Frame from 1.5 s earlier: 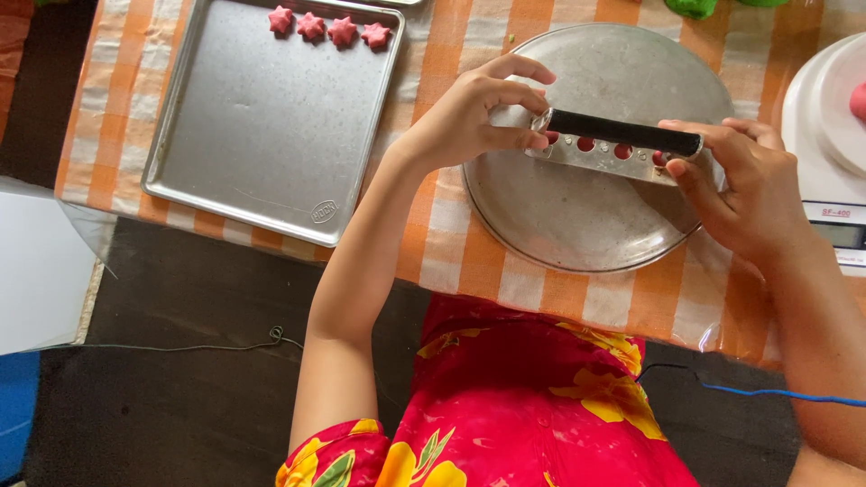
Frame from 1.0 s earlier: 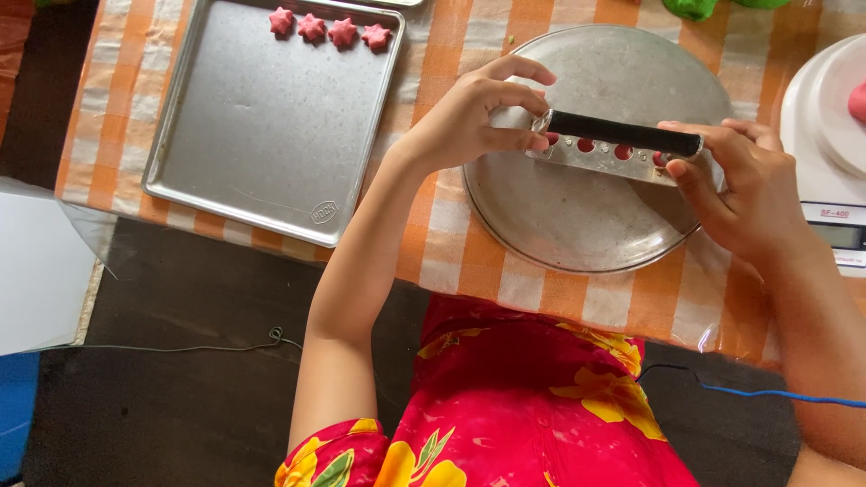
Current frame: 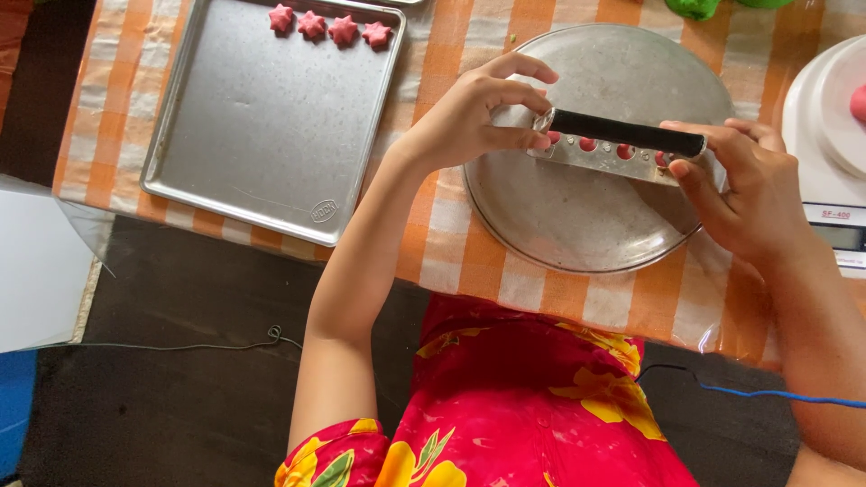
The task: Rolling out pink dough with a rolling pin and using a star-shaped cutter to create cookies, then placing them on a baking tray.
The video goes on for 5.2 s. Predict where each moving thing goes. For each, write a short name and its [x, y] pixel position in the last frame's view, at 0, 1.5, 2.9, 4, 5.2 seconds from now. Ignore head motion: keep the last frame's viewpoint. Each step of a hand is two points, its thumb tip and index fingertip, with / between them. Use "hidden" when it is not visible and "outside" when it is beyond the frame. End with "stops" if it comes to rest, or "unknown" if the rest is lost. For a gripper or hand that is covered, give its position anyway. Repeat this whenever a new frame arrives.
metal cookie cutter with black handle: [620, 146] [717, 54] [734, 64] stops
round steel plate: [599, 149] [599, 149] [614, 166] [609, 168] [606, 168]
left hand: [549, 146]/[544, 132] [519, 73]/[542, 52] [524, 95]/[532, 85] stops
right hand: [675, 163]/[675, 126] [757, 102]/[766, 98] [717, 135]/[725, 100] [650, 167]/[619, 161] [647, 195]/[629, 172]

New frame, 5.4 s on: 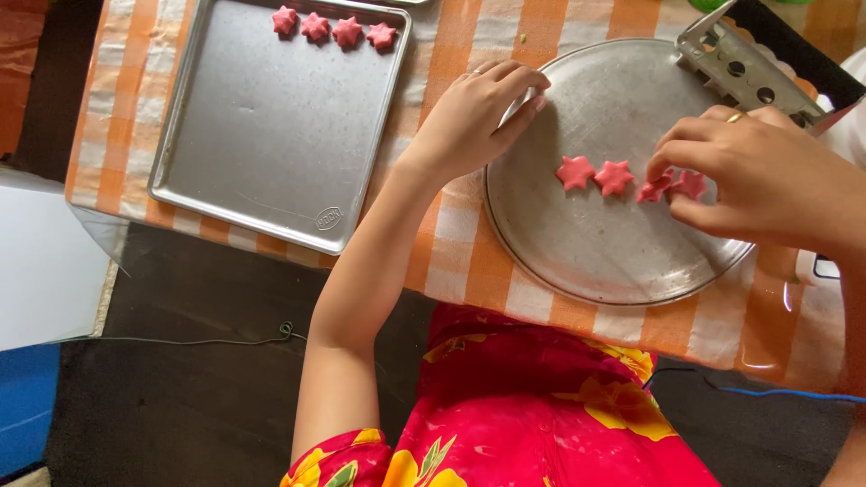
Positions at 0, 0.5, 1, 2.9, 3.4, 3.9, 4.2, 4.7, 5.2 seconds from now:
pink star cookie: [654, 187] [652, 197] [641, 175] [248, 21] stops
left hand: [538, 100]/[543, 92] [550, 96]/[570, 79] [599, 155]/[643, 145] outside/[230, 5] outside/[227, 22] outside [602, 170]/[621, 155] [614, 170]/[606, 179] [616, 176]/[617, 172]
right hand: [678, 201]/[659, 187] [671, 204]/[656, 180] [665, 164]/[645, 142] unknown

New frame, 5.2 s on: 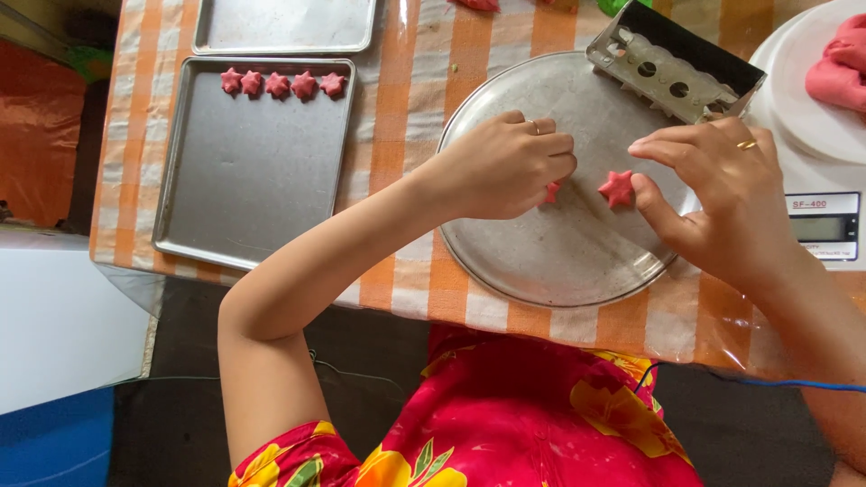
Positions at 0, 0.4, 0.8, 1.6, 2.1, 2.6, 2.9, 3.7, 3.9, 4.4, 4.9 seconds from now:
pink star cookie: [549, 192] [545, 190] [543, 190] [545, 206] [189, 75] [212, 78] [214, 81] [200, 86] stops
left hand: [552, 178]/[552, 175] [538, 196]/[566, 188] [540, 196]/[570, 188] [539, 208]/[556, 182] [178, 60]/[149, 46] [201, 68]/[189, 65] [201, 69]/[193, 66] [349, 60]/[348, 48] [494, 164]/[496, 147] [504, 175]/[506, 183] [504, 185]/[507, 178]
right hand: [637, 174]/[636, 152] [634, 177]/[634, 155] [633, 177]/[633, 159] [654, 166]/[662, 115] unknown

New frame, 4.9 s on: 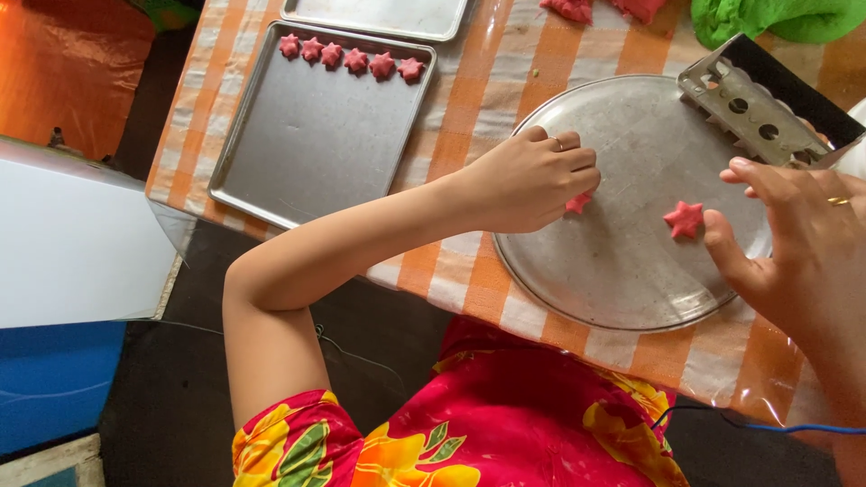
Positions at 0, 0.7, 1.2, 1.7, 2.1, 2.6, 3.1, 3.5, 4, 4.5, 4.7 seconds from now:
pink star cookie: [578, 202] [573, 204] [571, 205] [409, 73] [393, 94] [394, 101] stops
left hand: [574, 193]/[577, 186] [579, 199]/[578, 184] [570, 196]/[560, 202] [405, 56]/[417, 66] [384, 90]/[400, 97] [383, 97]/[406, 107] [381, 93]/[400, 110] [354, 102]/[401, 98] [363, 114]/[391, 111] [383, 102]/[389, 94] [388, 104]/[392, 96]
right hand: [711, 210]/[739, 162] [712, 209]/[737, 165] [709, 211]/[727, 168] [702, 215]/[716, 179] stops

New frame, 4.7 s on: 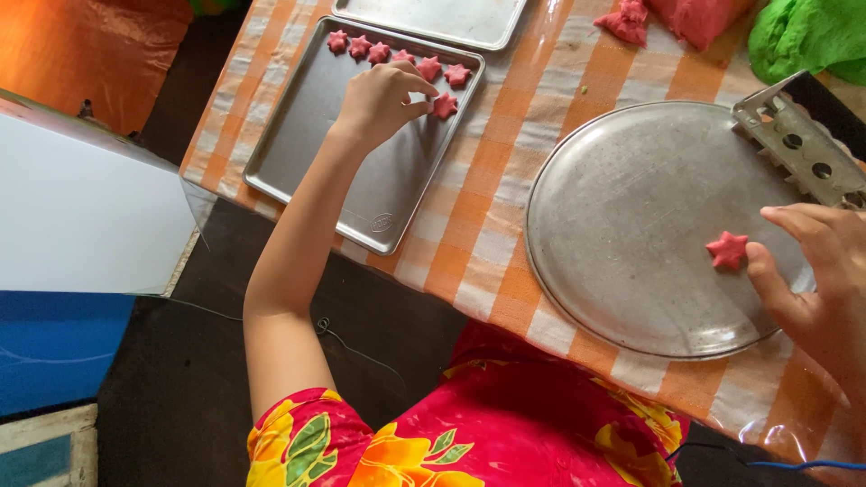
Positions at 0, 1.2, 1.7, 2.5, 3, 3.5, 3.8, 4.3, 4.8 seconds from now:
left hand: [431, 105]/[436, 98] [431, 103]/[436, 99] [420, 98]/[444, 98] [584, 168]/[608, 149] [729, 243]/[705, 221] [743, 249]/[732, 221] [753, 242]/[732, 225] [763, 261]/[752, 223] [745, 263]/[720, 261]
right hand: [755, 243]/[767, 212] [758, 244]/[768, 215] [758, 244]/[771, 216] [798, 233]/[800, 205] [841, 232]/[826, 202] [847, 231]/[821, 205] [851, 233]/[824, 207] outside/[848, 203] [851, 225]/[834, 206]

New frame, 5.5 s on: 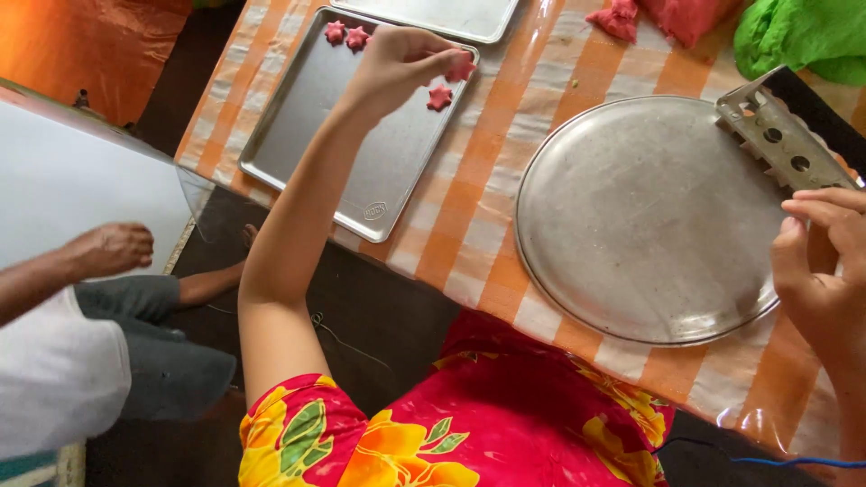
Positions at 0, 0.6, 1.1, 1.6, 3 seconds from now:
pink star cookie: [459, 65] [411, 85] [415, 90] [413, 90] [422, 91]
left hand: [470, 57]/[468, 67] [415, 77]/[417, 92] [420, 79]/[417, 86] [420, 79]/[414, 89] [560, 133]/[567, 83]
right hand: [796, 222]/[788, 210] [787, 226]/[780, 214] [790, 225]/[781, 215] [791, 225]/[780, 215] [778, 221]/[771, 215]

